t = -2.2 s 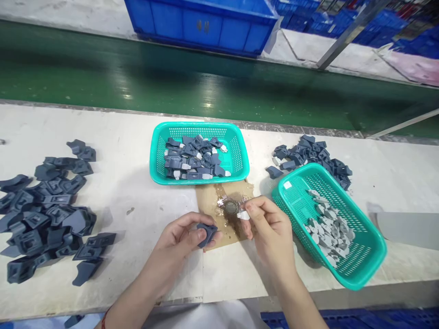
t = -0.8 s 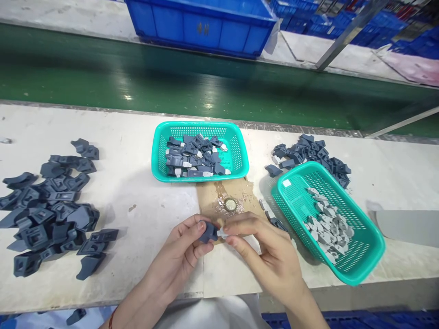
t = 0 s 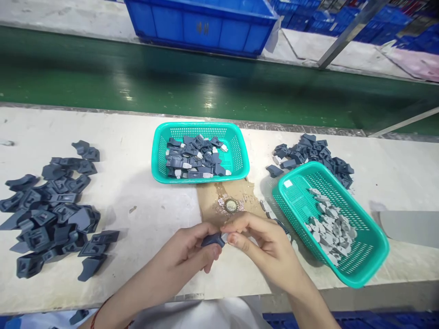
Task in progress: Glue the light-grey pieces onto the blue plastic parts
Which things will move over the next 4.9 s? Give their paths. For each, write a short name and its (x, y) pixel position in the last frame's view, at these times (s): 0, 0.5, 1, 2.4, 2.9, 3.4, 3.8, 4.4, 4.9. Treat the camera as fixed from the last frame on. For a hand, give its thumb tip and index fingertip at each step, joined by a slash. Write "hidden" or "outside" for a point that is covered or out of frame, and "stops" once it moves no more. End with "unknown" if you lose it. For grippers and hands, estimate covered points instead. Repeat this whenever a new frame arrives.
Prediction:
blue plastic part: hidden hidden hidden (87, 158) (113, 185) (124, 203) (155, 229) (207, 235) (209, 234)
light-grey piece: hidden hidden hidden hidden hidden (321, 213) (274, 208) (242, 204) (234, 208)
left hand: (221, 244)/(222, 257) (224, 249)/(224, 262) (215, 238)/(209, 262) (105, 156)/(100, 147) (125, 190)/(127, 179) (128, 210)/(135, 202) (159, 214)/(167, 222) (216, 241)/(215, 228) (216, 235)/(208, 229)
right hand: (226, 234)/(221, 238) (224, 241)/(223, 246) (220, 233)/(227, 247) (300, 216)/(291, 207) (314, 221)/(303, 217) (323, 214)/(313, 210) (279, 205)/(269, 200) (245, 206)/(242, 205) (238, 210)/(232, 211)

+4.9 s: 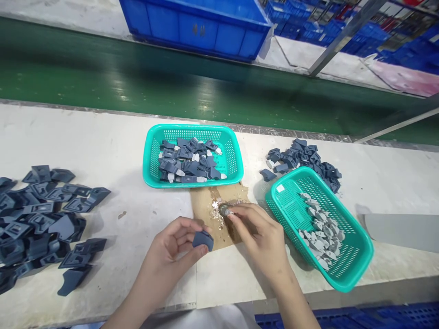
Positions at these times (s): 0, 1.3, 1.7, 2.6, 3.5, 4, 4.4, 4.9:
blue plastic part: (202, 241) (201, 245) (201, 245) (204, 237) (156, 178) hidden hidden hidden
light-grey piece: (228, 213) (224, 236) (216, 239) (218, 235) (176, 173) hidden hidden hidden
blue plastic part: (98, 196) (98, 196) (98, 196) (98, 196) (98, 196) (98, 196) (95, 202) (136, 220)
light-grey piece: hidden hidden hidden hidden hidden hidden (307, 222) (254, 220)
left hand: (209, 242)/(201, 235) (205, 245)/(207, 246) (201, 246)/(205, 246) (216, 240)/(212, 233) (169, 188)/(165, 170) (97, 180)/(91, 165) (99, 203)/(100, 196) (142, 224)/(136, 209)
right hand: (232, 215)/(226, 216) (227, 228)/(234, 242) (217, 232)/(223, 246) (220, 230)/(225, 250) (292, 221)/(286, 222) (294, 236)/(294, 236) (305, 220)/(302, 219) (255, 206)/(259, 224)

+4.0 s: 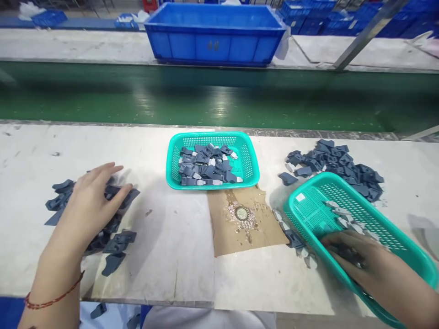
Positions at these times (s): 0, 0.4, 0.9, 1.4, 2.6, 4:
blue plastic part: (130, 196) (130, 200) (162, 216) (213, 235) (216, 244) (221, 244)
light-grey piece: hidden (335, 229) (271, 223) hidden hidden (231, 241)
left hand: (131, 182)/(127, 170) (132, 201)/(133, 195) (166, 220)/(161, 207) (220, 242)/(219, 232) (223, 245)/(210, 244) (227, 246)/(234, 236)
right hand: (321, 246)/(322, 246) (332, 227)/(328, 226) (272, 209)/(277, 228) (242, 214)/(244, 223) (243, 217)/(243, 225) (233, 236)/(232, 244)

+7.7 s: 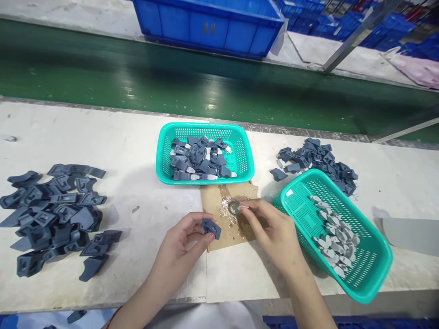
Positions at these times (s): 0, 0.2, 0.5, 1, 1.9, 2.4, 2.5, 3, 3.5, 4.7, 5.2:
blue plastic part: (211, 228) (213, 231) (214, 232) (212, 232) (213, 236) (214, 237) (214, 236) (212, 245) (214, 248) (182, 160) hidden
light-grey piece: (240, 208) (237, 209) hidden hidden (243, 213) (228, 230) (227, 230) (224, 242) (225, 246) hidden hidden
left hand: (215, 233)/(215, 221) (217, 233)/(218, 226) (217, 235)/(220, 227) (214, 231)/(218, 229) (217, 237)/(224, 232) (220, 237)/(225, 240) (220, 237)/(227, 236) (220, 243)/(224, 254) (228, 245)/(230, 262) (185, 174)/(187, 156) (102, 183)/(93, 167)
right hand: (244, 210)/(239, 211) (241, 210)/(239, 216) (235, 211)/(231, 217) (236, 211)/(233, 216) (244, 205)/(248, 217) (225, 218)/(241, 238) (224, 218)/(240, 238) (218, 229)/(236, 246) (221, 228)/(228, 255) (315, 237)/(315, 241) (309, 216)/(306, 207)

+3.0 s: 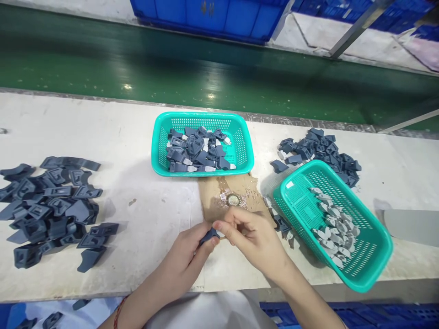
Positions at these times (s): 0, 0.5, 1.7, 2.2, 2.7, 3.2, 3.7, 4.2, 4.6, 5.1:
blue plastic part: (209, 237) (210, 240) (177, 151) hidden hidden hidden hidden hidden hidden hidden
blue plastic part: (91, 165) (91, 165) (91, 165) (91, 165) (95, 171) (210, 222) (208, 219) stops
light-grey piece: hidden hidden hidden (307, 205) (249, 203) (240, 200) (241, 201) (242, 203) (244, 202) hidden
left hand: (217, 235)/(221, 246) (224, 236)/(226, 253) (180, 166)/(182, 147) (95, 176)/(86, 160) (103, 174)/(100, 161) (214, 219)/(217, 213) (219, 222)/(218, 215) (219, 221)/(221, 212) (222, 223)/(221, 218) (217, 220)/(221, 208)
right hand: (215, 221)/(232, 238) (218, 220)/(225, 246) (313, 228)/(313, 232) (308, 207)/(305, 198) (250, 195)/(254, 208) (242, 196)/(244, 208) (244, 198)/(241, 197) (242, 206)/(239, 201) (245, 198)/(245, 207) (235, 201)/(235, 211)

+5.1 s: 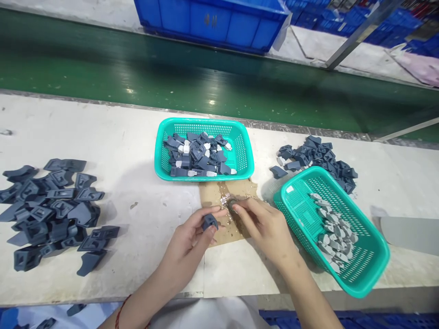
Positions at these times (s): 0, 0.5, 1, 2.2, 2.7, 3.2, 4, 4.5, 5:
blue plastic part: (210, 222) (209, 223) (207, 226) (214, 235) (219, 242) (204, 219) hidden hidden hidden
light-grey piece: hidden hidden hidden (221, 229) (219, 220) (218, 211) hidden hidden hidden
light-grey piece: hidden hidden hidden hidden hidden hidden hidden (290, 214) (259, 216)
left hand: (218, 224)/(222, 213) (214, 221)/(222, 222) (216, 228)/(217, 233) (222, 236)/(226, 236) (231, 242)/(225, 262) (214, 223)/(219, 212) (104, 182)/(95, 168) (101, 179)/(86, 172) unknown
right hand: (235, 206)/(236, 216) (235, 206)/(233, 214) (238, 203)/(238, 212) (222, 221)/(229, 243) (225, 226)/(230, 245) (290, 218)/(285, 228) (300, 225)/(304, 229) (290, 216)/(285, 203) (253, 218)/(250, 209)

